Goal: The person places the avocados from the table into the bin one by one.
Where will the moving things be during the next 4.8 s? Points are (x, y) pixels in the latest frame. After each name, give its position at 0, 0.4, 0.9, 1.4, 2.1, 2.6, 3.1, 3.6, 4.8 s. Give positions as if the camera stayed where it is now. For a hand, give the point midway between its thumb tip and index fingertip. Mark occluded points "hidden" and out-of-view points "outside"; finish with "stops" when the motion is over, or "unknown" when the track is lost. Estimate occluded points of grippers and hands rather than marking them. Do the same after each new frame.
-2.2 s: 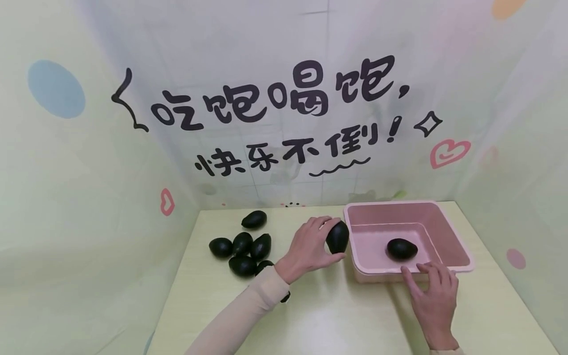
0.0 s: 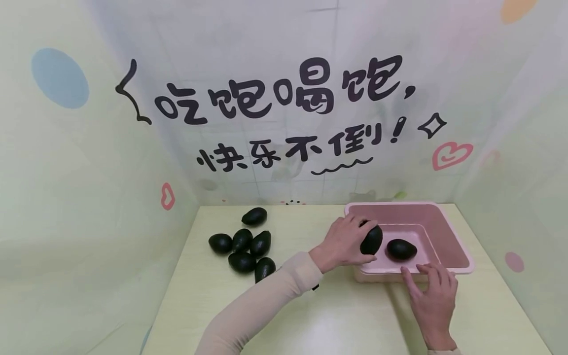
dark green avocado: (371, 238) (374, 239) (376, 239) (372, 247) (364, 256) stops
left hand: (368, 240) (371, 239) (373, 240) (375, 239) (373, 237) (366, 235) (354, 236) (342, 237) (319, 239)

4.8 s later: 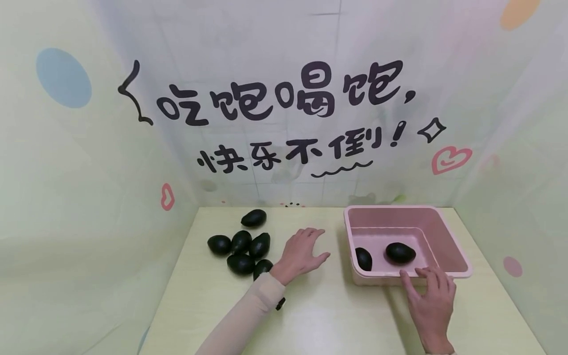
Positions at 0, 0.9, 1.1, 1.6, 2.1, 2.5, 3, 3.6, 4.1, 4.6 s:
left hand: (318, 241) (304, 248) (299, 251) (285, 256) (274, 260) (267, 262) stops

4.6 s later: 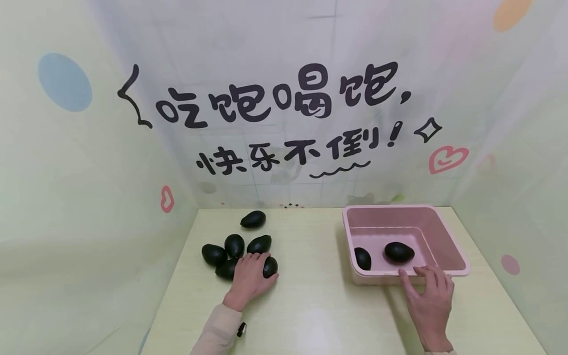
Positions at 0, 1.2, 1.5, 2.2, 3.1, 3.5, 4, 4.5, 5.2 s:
dark green avocado: (268, 267) (281, 247) (287, 244) (297, 239) (310, 233) (319, 232) (327, 232) (334, 230) (347, 230)
left hand: (265, 264) (279, 244) (284, 242) (294, 237) (307, 231) (316, 230) (324, 230) (330, 228) (343, 228)

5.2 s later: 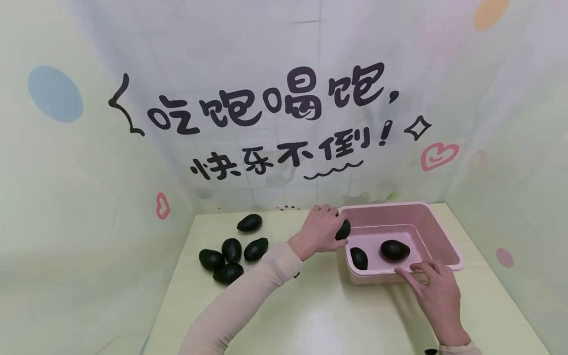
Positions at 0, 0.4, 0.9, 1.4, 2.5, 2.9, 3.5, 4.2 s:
dark green avocado: (341, 230) (350, 231) (358, 233) (371, 234) (368, 247) stops
left hand: (337, 228) (345, 231) (351, 236) (365, 234) (351, 233) (347, 232) (337, 229) (324, 229)

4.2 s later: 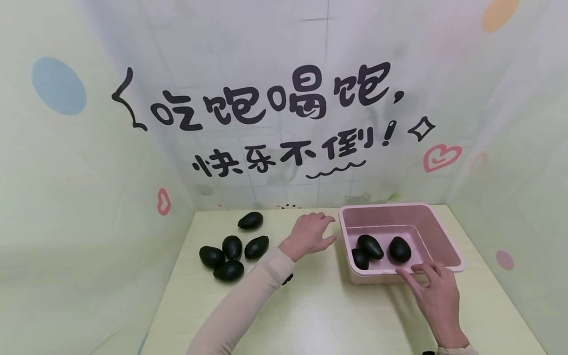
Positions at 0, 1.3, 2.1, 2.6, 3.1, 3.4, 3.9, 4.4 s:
left hand: (326, 228) (310, 245) (297, 246) (286, 245) (275, 244) (269, 244) (260, 243) (253, 243)

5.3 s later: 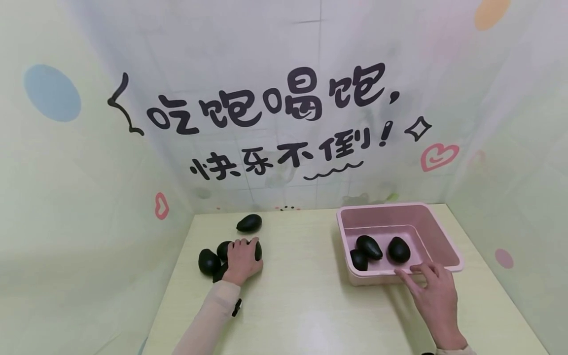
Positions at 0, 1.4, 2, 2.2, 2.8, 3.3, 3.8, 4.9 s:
dark green avocado: (254, 250) (262, 247) (269, 243) (273, 241) (278, 237) (286, 233) (288, 232) (300, 228)
left hand: (251, 248) (259, 244) (267, 240) (269, 239) (275, 234) (283, 230) (285, 230) (298, 225)

